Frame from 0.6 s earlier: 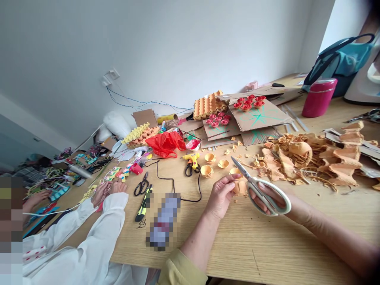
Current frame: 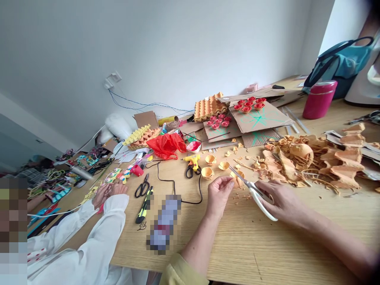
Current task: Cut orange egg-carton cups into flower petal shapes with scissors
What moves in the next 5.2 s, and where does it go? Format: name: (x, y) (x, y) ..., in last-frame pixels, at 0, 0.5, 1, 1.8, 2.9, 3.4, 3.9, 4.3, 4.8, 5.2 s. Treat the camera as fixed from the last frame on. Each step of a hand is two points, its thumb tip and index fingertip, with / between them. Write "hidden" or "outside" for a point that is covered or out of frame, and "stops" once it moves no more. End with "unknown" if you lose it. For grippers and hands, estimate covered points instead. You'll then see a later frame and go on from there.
white-handled scissors: (252, 189) (251, 190) (252, 190) (252, 193) (252, 195) (255, 189) (257, 183) (253, 186) (261, 179) (258, 181)
orange egg-carton cup: (238, 182) (237, 185) (239, 188) (239, 190) (236, 193) (238, 189) (249, 205) (246, 202) (244, 188) (244, 186)
left hand: (236, 182)/(234, 179) (235, 182)/(233, 181) (240, 185)/(239, 184) (239, 186)/(240, 186) (236, 189)/(237, 188) (236, 187)/(236, 187) (251, 202)/(241, 194) (248, 197)/(244, 189) (249, 197)/(246, 183) (247, 194)/(245, 188)
right hand: (253, 195)/(262, 200) (254, 197)/(258, 193) (253, 199)/(255, 193) (254, 202)/(259, 200) (254, 206)/(259, 204) (254, 194)/(260, 199) (250, 199)/(250, 194) (248, 202)/(250, 198) (250, 192)/(253, 188) (247, 195)/(253, 188)

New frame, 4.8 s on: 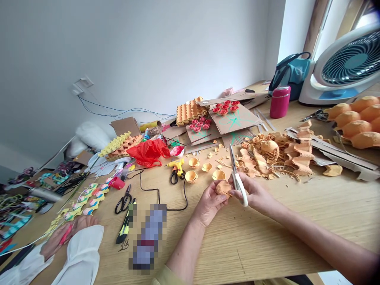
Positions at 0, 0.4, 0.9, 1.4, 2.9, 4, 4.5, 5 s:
white-handled scissors: (237, 177) (235, 180) (229, 192) (232, 184) (227, 193) stops
orange egg-carton cup: (224, 188) (224, 186) (205, 180) (209, 178) (207, 179) (210, 181) stops
left hand: (228, 197)/(225, 183) (227, 194)/(226, 188) (205, 183)/(207, 177) (207, 183)/(209, 182) (207, 182)/(208, 185) (215, 185)/(215, 185) (216, 186)/(218, 188) (216, 186)/(217, 188)
right hand: (228, 192)/(232, 187) (227, 194)/(231, 187) (230, 192)/(229, 206) (232, 187)/(230, 198) (224, 199)/(232, 205) (225, 201)/(231, 205) stops

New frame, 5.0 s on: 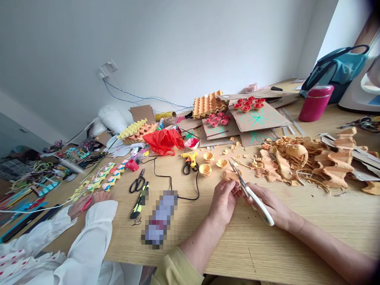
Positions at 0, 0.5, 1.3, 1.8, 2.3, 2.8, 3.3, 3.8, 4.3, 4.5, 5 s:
white-handled scissors: (248, 191) (248, 190) (261, 174) (261, 173) (261, 172) (249, 185) (249, 186) (249, 187) stops
orange egg-carton cup: (230, 176) (229, 175) (235, 176) (241, 189) (243, 189) (234, 180) (233, 182) (233, 182) (235, 184) stops
left hand: (235, 181)/(235, 184) (231, 179)/(231, 182) (238, 182)/(237, 182) (239, 184)/(241, 181) (244, 186)/(240, 182) (234, 179)/(232, 179) (234, 180)/(230, 180) (233, 181)/(232, 179) (236, 181)/(235, 180) stops
right hand: (245, 198)/(245, 203) (244, 197)/(248, 204) (247, 190)/(250, 185) (247, 192)/(251, 185) (249, 186)/(253, 182) (251, 192)/(255, 192) (250, 194)/(256, 191) (250, 194)/(255, 191) (249, 195)/(252, 191) stops

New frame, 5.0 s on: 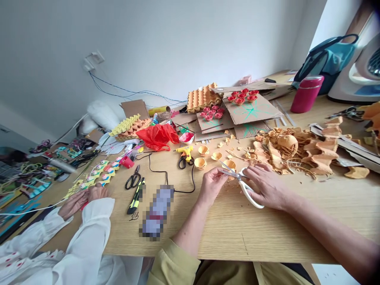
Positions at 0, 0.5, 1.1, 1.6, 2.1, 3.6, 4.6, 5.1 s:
white-handled scissors: (241, 180) (241, 181) (243, 182) (242, 183) (242, 184) (253, 163) (245, 173) (243, 178)
orange egg-carton cup: (230, 177) (231, 177) (230, 178) (228, 179) (227, 180) (235, 182) (222, 167) (221, 167)
left hand: (231, 174)/(231, 173) (232, 175)/(232, 174) (230, 175)/(231, 175) (228, 177)/(228, 176) (227, 178)/(216, 170) (244, 194)/(237, 171) (226, 173)/(219, 162) (225, 172)/(218, 162)
right hand: (242, 187)/(245, 183) (242, 188)/(246, 185) (243, 189)/(248, 188) (243, 191)/(247, 189) (242, 192)/(247, 191) (241, 178)/(244, 174) (244, 176)/(243, 188) (238, 184)/(244, 192)

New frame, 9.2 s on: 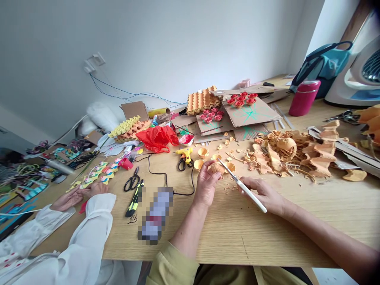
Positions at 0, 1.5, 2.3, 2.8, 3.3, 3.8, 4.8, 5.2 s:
white-handled scissors: (241, 184) (242, 186) (246, 173) (252, 168) (248, 168) (247, 182) (242, 181) (242, 181)
orange egg-carton cup: (217, 168) (215, 169) (221, 170) (235, 182) (231, 181) (230, 180) (226, 176) (227, 176)
left hand: (222, 173)/(215, 163) (222, 174)/(214, 163) (227, 177)/(219, 164) (237, 183)/(234, 171) (234, 183)/(234, 175) (224, 180)/(228, 169) (225, 174)/(222, 174) (227, 175)/(224, 175)
right hand: (238, 191)/(246, 196) (241, 194)/(246, 198) (241, 185)/(241, 185) (241, 187)/(245, 180) (241, 183)/(246, 182) (246, 178)/(245, 196) (242, 188)/(247, 188) (242, 188)/(246, 185)

